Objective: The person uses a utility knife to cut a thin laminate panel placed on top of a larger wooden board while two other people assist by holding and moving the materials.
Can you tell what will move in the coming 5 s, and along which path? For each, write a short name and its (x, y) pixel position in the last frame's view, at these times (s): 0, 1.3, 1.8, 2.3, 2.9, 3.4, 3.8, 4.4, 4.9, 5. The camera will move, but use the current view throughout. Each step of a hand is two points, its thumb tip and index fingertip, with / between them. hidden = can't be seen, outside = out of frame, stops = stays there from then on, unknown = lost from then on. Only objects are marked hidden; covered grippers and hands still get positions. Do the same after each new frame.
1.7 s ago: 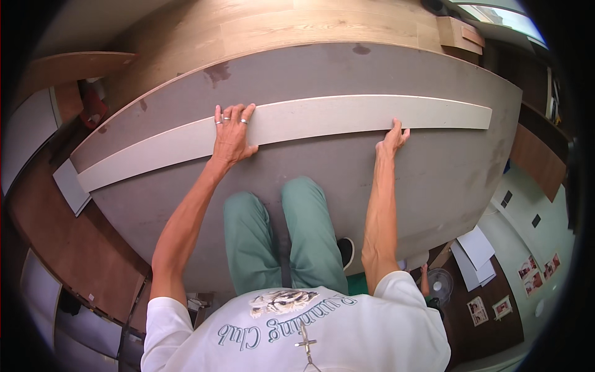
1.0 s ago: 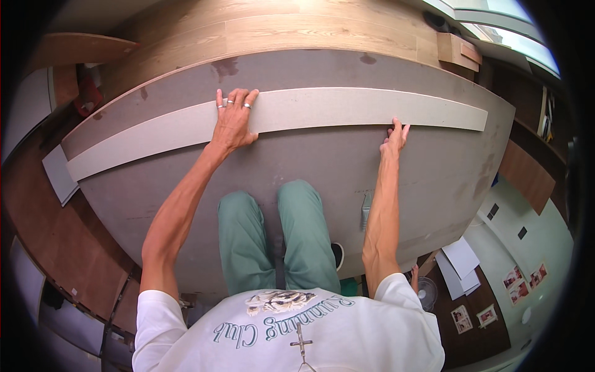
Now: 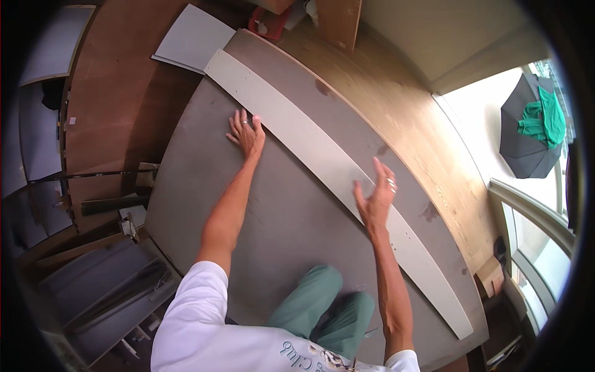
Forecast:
long white wooden plank: (339, 172) (322, 144) (341, 172) (372, 224) (373, 219) (388, 218) (379, 232) (329, 154) (309, 141) (305, 141)
gray utility knife: (367, 335) (367, 335) (367, 335) (367, 335) (367, 335) (368, 338) (387, 331) (363, 157) (315, 106) (305, 96)
left hand: (254, 119)/(241, 113) (265, 121)/(253, 115) (261, 123)/(253, 116) (249, 112)/(241, 106) (238, 103)/(226, 95) (249, 102)/(236, 99) (264, 90)/(250, 82) (282, 95)/(271, 84) (285, 106)/(271, 92) (286, 107)/(272, 93)
right hand: (359, 183)/(377, 160) (292, 148)/(284, 111) (285, 145)/(287, 110) (390, 272)/(399, 266) (349, 343)/(359, 347) (354, 338)/(361, 340) (372, 331)/(377, 331) (358, 178)/(365, 178) (319, 132)/(327, 129) (308, 120)/(318, 117)

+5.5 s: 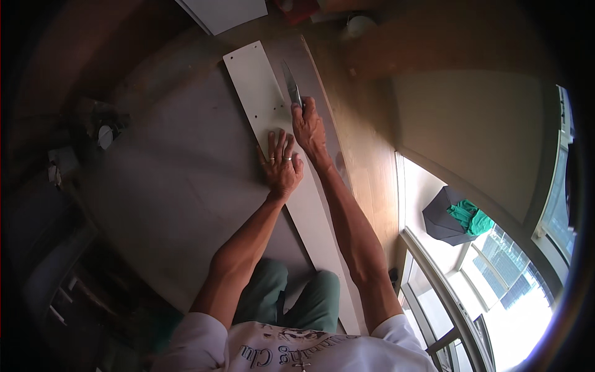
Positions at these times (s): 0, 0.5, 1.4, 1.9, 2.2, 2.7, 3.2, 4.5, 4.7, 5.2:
long white wooden plank: (299, 193) (301, 191) (304, 191) (304, 192) (303, 189) (301, 192) (301, 202) (296, 180) (297, 184) (296, 186)
gray utility knife: (294, 91) (282, 66) (277, 61) (305, 105) (279, 63) (273, 64) (315, 171) (274, 64) (278, 67) (326, 168)
left hand: (296, 156)/(291, 136) (296, 155)/(292, 136) (299, 154)/(295, 135) (295, 154)/(292, 134) (295, 156)/(292, 136) (294, 156)/(291, 137) (288, 150)/(288, 134) (277, 115)/(274, 99) (277, 113)/(277, 94) (270, 114)/(272, 92)
right hand: (297, 104)/(302, 103) (284, 76)/(291, 74) (283, 87)/(293, 73) (303, 117)/(312, 110) (278, 76)/(288, 71) (274, 78)/(284, 74) (311, 180)/(320, 173) (272, 79)/(284, 73) (274, 92)/(288, 83) (322, 184)/(329, 180)

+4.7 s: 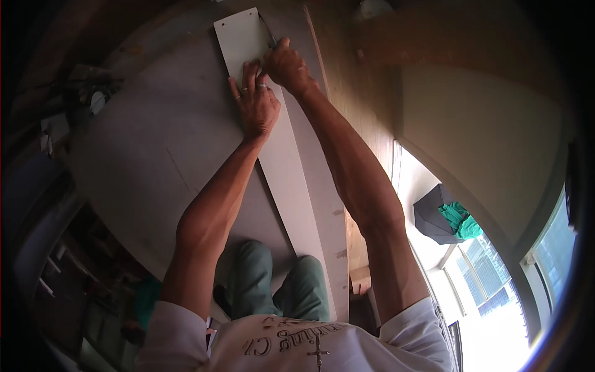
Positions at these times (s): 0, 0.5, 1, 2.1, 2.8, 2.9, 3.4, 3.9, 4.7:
gray utility knife: (271, 39) (309, 153) (269, 35) (306, 149) (268, 35) (266, 37) (299, 158) (286, 51) (265, 33)
right hand: (264, 65)/(280, 57) (306, 168)/(315, 164) (267, 47)/(279, 47) (303, 164)/(311, 160) (265, 48)/(277, 48) (263, 49)/(275, 49) (300, 175)/(309, 167) (283, 65)/(294, 64) (265, 50)/(277, 50)

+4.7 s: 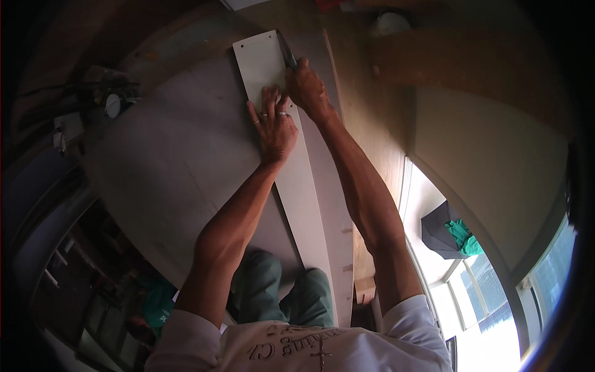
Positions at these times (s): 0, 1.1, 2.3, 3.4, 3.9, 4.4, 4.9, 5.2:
gray utility knife: (289, 56) (311, 94) (328, 181) (328, 73) (322, 76) (349, 67) (355, 102) (320, 182)
right hand: (289, 73)/(300, 73) (309, 106)/(318, 108) (324, 193)/(332, 191) (333, 94)/(338, 75) (333, 97)/(337, 76) (332, 86)/(336, 80) (342, 115)/(348, 115) (321, 191)/(325, 189)

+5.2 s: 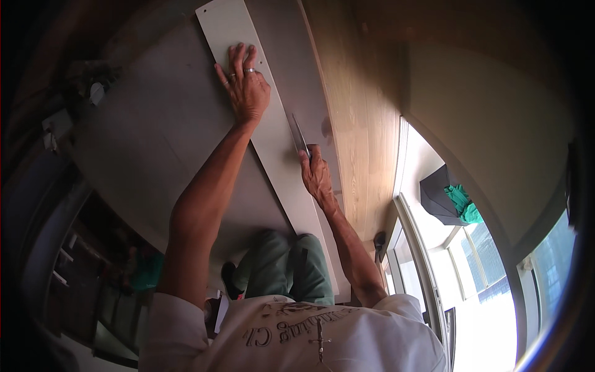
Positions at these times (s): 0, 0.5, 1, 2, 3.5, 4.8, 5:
long white wooden plank: (276, 151) (278, 153) (282, 166) (287, 175) stops
gray utility knife: (301, 141) (311, 190) (303, 150) (304, 150) (323, 210) (338, 188) (338, 187)
right hand: (302, 151)/(307, 149) (311, 198)/(316, 195) (304, 162)/(311, 162) (305, 164)/(312, 161) (321, 217)/(326, 216) (337, 201)/(345, 186) (335, 200)/(343, 186)

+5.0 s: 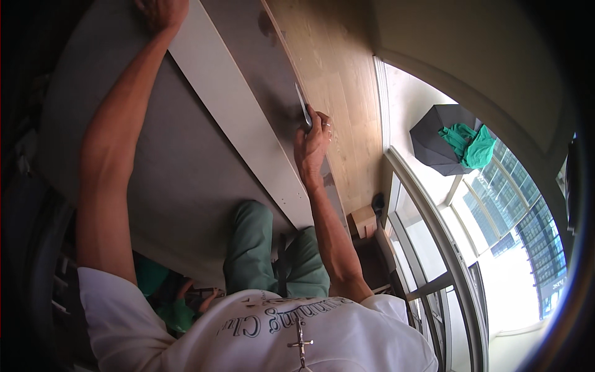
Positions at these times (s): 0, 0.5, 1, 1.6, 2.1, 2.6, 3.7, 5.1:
long white wooden plank: (235, 102) (233, 102) (230, 101) (223, 91) (224, 91) (230, 102) (223, 124) (283, 185)
gray utility knife: (305, 111) (317, 100) (296, 65) (299, 43) (290, 38) (296, 116) (287, 176) (312, 201)
right hand: (305, 130)/(312, 108) (309, 115)/(313, 114) (296, 80)/(300, 62) (290, 58)/(291, 53) (285, 53)/(292, 56) (296, 127)/(301, 121) (292, 189)/(297, 182) (313, 208)/(318, 202)

